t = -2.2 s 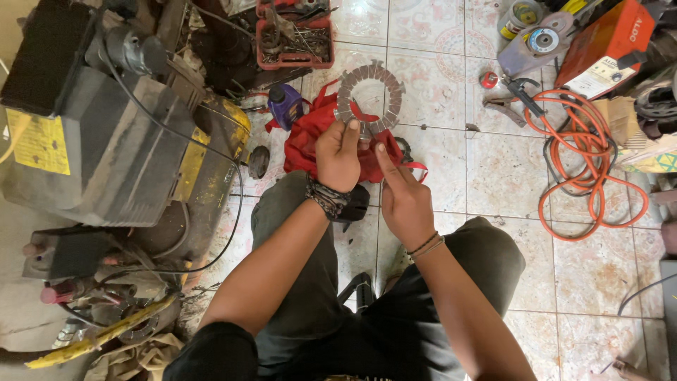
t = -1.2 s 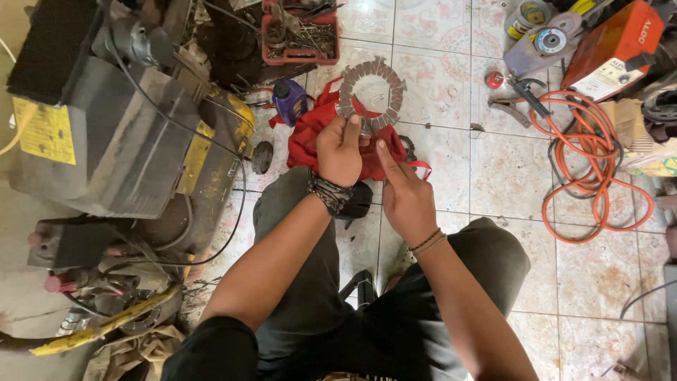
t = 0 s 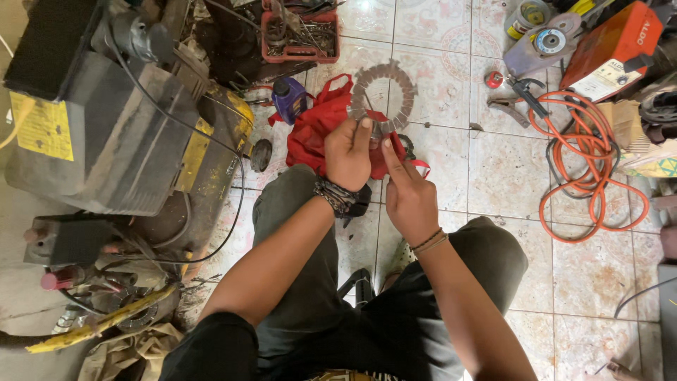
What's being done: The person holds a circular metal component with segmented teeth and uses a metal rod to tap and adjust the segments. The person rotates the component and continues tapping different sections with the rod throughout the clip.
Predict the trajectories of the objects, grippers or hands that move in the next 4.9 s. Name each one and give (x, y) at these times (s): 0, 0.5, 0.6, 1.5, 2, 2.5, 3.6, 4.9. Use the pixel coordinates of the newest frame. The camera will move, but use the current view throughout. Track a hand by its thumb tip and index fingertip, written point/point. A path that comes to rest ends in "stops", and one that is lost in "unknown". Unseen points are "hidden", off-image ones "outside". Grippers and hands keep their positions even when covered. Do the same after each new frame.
toothed clutch plate ring: (383, 96) (376, 90) (381, 93) (361, 89) (375, 120) (395, 137) (392, 133) (404, 97)
thin hacksaw blade: (386, 141) (386, 144) (387, 138) (420, 160) (413, 168) (424, 171) (420, 160) (433, 142)
left hand: (362, 122)/(370, 138) (357, 115)/(369, 134) (358, 117)/(367, 135) (343, 121)/(351, 136) (363, 135)/(366, 151) (375, 147)/(377, 158) (334, 155)/(328, 135) (392, 125)/(391, 135)
right hand: (398, 173)/(382, 140) (398, 177)/(385, 146) (397, 172)/(384, 140) (421, 159)/(435, 130) (415, 162)/(413, 141) (416, 162)/(411, 152) (412, 153)/(406, 154) (432, 144)/(426, 126)

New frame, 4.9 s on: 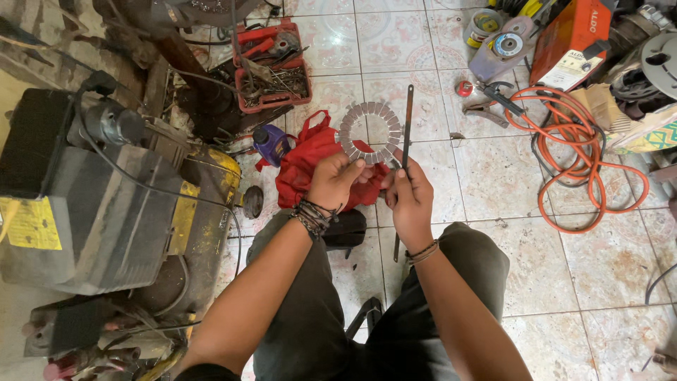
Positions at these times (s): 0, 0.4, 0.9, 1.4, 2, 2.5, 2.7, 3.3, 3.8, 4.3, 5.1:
toothed clutch plate ring: (369, 132) (356, 124) (356, 115) (353, 111) (345, 112) stops
thin hacksaw blade: (404, 169) (395, 174) (369, 164) (363, 162) (363, 169) (363, 167) (364, 165) (361, 164) (361, 170) (360, 167) (357, 162)
left hand: (363, 160)/(365, 168) (347, 150)/(353, 163) (347, 145)/(355, 152) (345, 141)/(355, 152) (339, 142)/(350, 156) (340, 143)/(346, 160) stops
right hand: (403, 172)/(395, 156) (393, 184)/(395, 153) (377, 191)/(368, 158) (376, 191)/(358, 157) (375, 196)/(357, 164) (373, 195)/(354, 161) (371, 191)/(355, 158) (368, 190)/(350, 159) (370, 195)/(354, 164) (368, 190)/(350, 159) (368, 189)/(351, 159)

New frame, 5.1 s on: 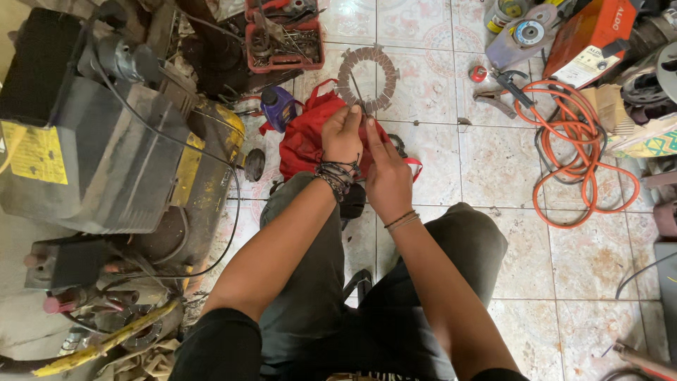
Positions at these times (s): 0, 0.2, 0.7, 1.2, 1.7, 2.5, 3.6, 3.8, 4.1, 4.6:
toothed clutch plate ring: (367, 78) (362, 77) (358, 75) (367, 80) (359, 77) (364, 77) (353, 71) (352, 72) (360, 78) (363, 76)
left hand: (354, 108)/(359, 128) (350, 105)/(355, 124) (348, 99)/(355, 119) (355, 108)/(361, 127) (348, 103)/(355, 123) (353, 106)/(359, 123) (343, 99)/(352, 115) (341, 99)/(351, 117) (349, 103)/(357, 122) (352, 101)/(358, 124)

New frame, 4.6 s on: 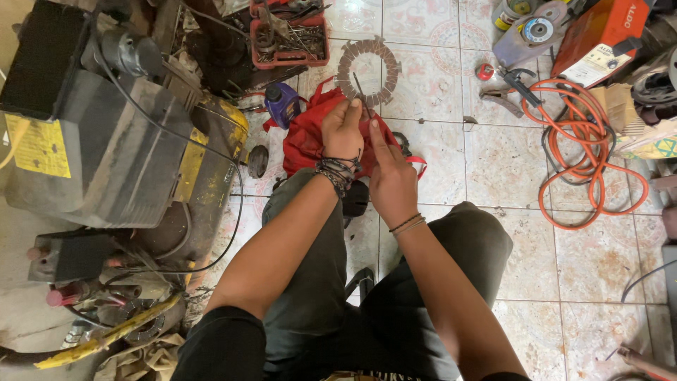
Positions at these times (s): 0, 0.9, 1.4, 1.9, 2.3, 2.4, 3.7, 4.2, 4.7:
toothed clutch plate ring: (368, 72) (369, 73) (370, 74) (373, 76) (346, 66) (347, 64) (353, 69) (362, 70) (354, 64)
thin hacksaw blade: (378, 129) (375, 128) (377, 129) (376, 123) (386, 139) (386, 141) (372, 138) (376, 131) (385, 132)
left hand: (357, 98)/(362, 120) (355, 102)/(360, 122) (357, 99)/(364, 119) (361, 103)/(363, 124) (338, 93)/(350, 106) (338, 93)/(349, 104) (343, 95)/(356, 108) (349, 98)/(360, 114) (343, 93)/(356, 104)

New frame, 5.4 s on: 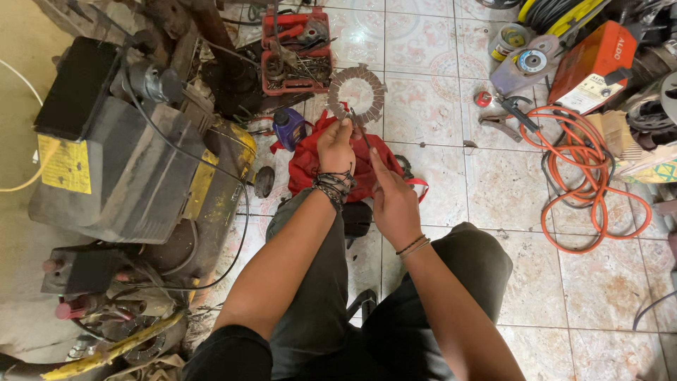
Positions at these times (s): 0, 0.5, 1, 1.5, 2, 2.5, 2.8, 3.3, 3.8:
toothed clutch plate ring: (357, 95) (358, 96) (358, 99) (364, 100) (371, 103) (364, 101) (364, 101) (372, 107) (370, 104)
left hand: (346, 120)/(357, 133) (346, 120)/(357, 133) (347, 121)/(357, 136) (357, 122)/(363, 140) (357, 129)/(365, 145) (354, 124)/(362, 138) (354, 126)/(364, 141) (359, 131)/(363, 147) (357, 130)/(363, 146)

